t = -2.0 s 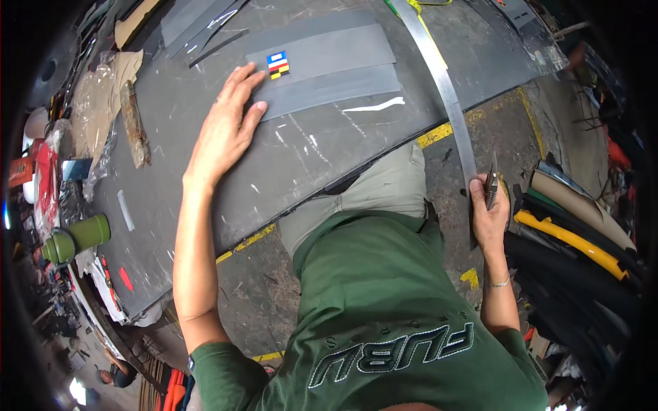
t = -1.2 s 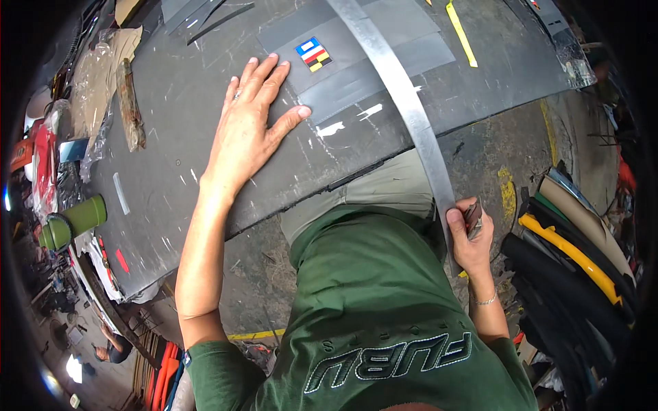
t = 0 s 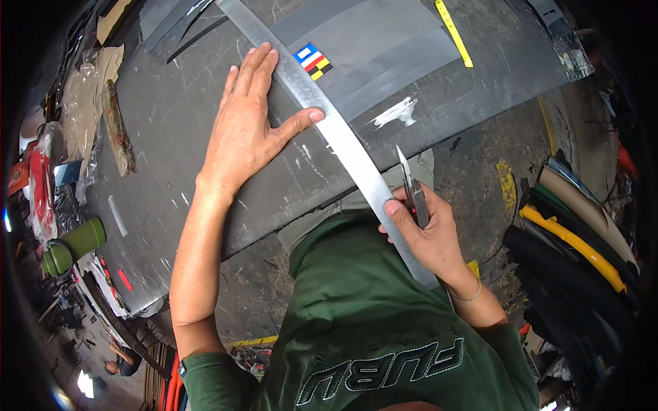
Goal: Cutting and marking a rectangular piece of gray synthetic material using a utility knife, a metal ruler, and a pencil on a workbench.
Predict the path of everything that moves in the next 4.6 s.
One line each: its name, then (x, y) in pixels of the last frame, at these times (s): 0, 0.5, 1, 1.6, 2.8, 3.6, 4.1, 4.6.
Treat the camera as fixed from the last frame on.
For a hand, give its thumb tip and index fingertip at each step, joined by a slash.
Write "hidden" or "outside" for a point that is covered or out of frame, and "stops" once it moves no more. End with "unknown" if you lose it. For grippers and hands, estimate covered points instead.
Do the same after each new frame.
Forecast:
utility knife: (414, 193) (411, 201) (411, 187) (416, 175) (422, 179) stops
right hand: (390, 205)/(394, 205) (388, 200)/(395, 202) (385, 194)/(390, 198) (384, 192)/(387, 188) stops

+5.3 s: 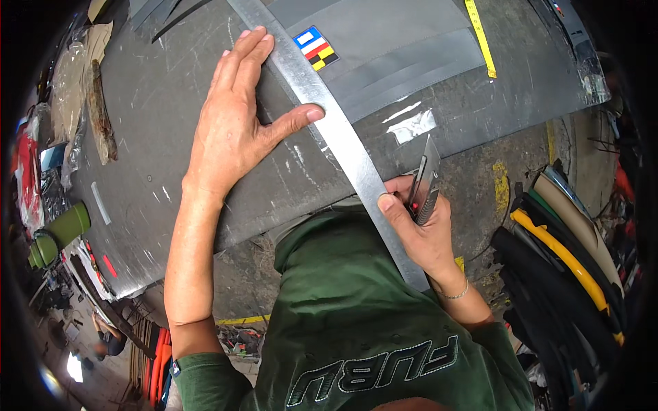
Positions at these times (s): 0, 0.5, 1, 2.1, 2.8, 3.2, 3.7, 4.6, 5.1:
utility knife: (425, 183) (421, 186) (426, 187) (426, 189) (428, 189) (428, 183) (420, 180) (377, 142) (374, 139)
right hand: (381, 199)/(385, 192) (378, 205)/(382, 192) (381, 204)/(385, 196) (387, 199)/(390, 194) (387, 199)/(390, 194) (387, 197)/(391, 191) (383, 197)/(388, 191) (401, 183)/(393, 130) (399, 181)/(384, 130)

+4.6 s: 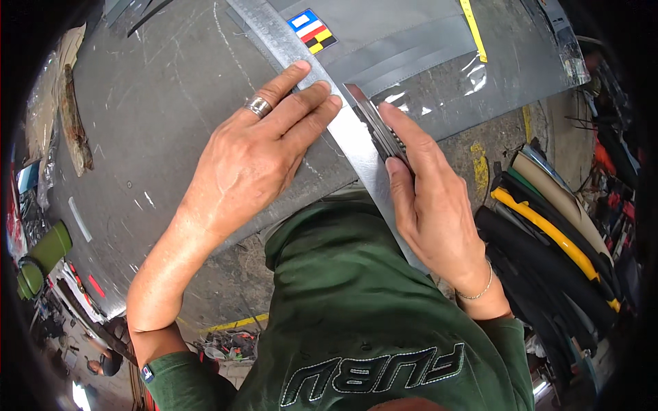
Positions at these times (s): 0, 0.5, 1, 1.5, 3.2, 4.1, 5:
long metal ruler: (337, 115) (341, 115) (343, 118) stops
utility knife: (376, 125) (373, 123) (372, 124) (371, 119) hidden (330, 56) (333, 59)
right hand: (402, 166)/(392, 113) (400, 165)/(384, 113) (403, 166)/(382, 113) (415, 162)/(382, 109) unknown

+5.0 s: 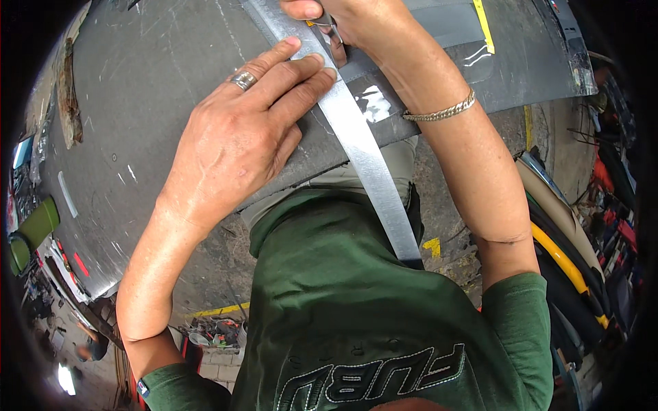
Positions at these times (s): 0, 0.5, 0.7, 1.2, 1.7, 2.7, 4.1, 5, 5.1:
long metal ruler: (337, 102) (339, 103) (339, 103) (346, 104) (338, 103) (328, 95) (469, 77) outside outside
utility knife: (331, 36) (332, 41) (334, 44) (340, 43) (328, 41) (495, 145) (471, 234) (425, 199) (427, 201)
gray material panel with flag patch: (430, 16) (430, 16) (430, 16) (430, 16) (430, 16) (430, 16) (384, 3) (390, 14) (401, 8)
left hand: (274, 121)/(334, 79) (273, 123)/(333, 79) (271, 122)/(334, 79) (275, 123)/(336, 79) (277, 121)/(335, 77) (268, 40)/(279, 18) (326, 2)/outside (391, 25)/outside (398, 21)/outside
right hand: outside outside outside outside outside (510, 187)/(488, 159) (459, 228)/(477, 212) (407, 189)/(407, 165) (410, 193)/(410, 169)

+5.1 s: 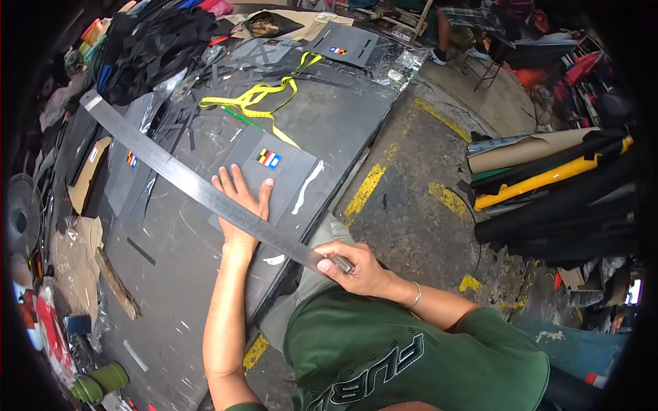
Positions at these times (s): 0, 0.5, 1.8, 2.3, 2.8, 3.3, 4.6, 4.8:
long metal ruler: (190, 183) (300, 172) (262, 223) (261, 238) stops
utility knife: (340, 263) (385, 236) (373, 270) (318, 273) (317, 272) (316, 272) (326, 276) (326, 276)
gray material panel with flag patch: (263, 180) (256, 191) (268, 195) stops
left hand: (270, 185)/(234, 168) (260, 241)/(219, 210) (212, 238)/(178, 222) (248, 234)/(202, 204) stops
right hand: (324, 266)/(319, 255) (363, 238)/(358, 220) (356, 272)/(345, 255) (326, 277)/(298, 244) (324, 276)/(294, 242) (325, 276)/(293, 244) (325, 274)/(299, 247) (325, 274)/(299, 247)

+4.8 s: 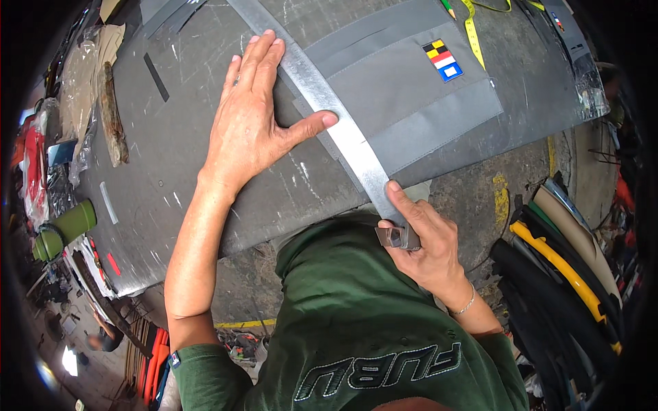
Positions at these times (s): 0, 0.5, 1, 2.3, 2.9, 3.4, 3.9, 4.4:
long metal ruler: (343, 132) (346, 133) (347, 132) (337, 112) (334, 104) (335, 105) (335, 106) hidden
utility knife: (398, 237) (399, 232) (400, 230) (447, 160) (347, 90) (344, 89) (338, 83) (339, 86)
right hand: (393, 226)/(394, 182) (390, 224)/(396, 177) (397, 231)/(395, 180) (446, 192)/(457, 141) (381, 132)/(353, 70) (380, 132)/(348, 70) (386, 130)/(344, 67) (390, 133)/(346, 70)

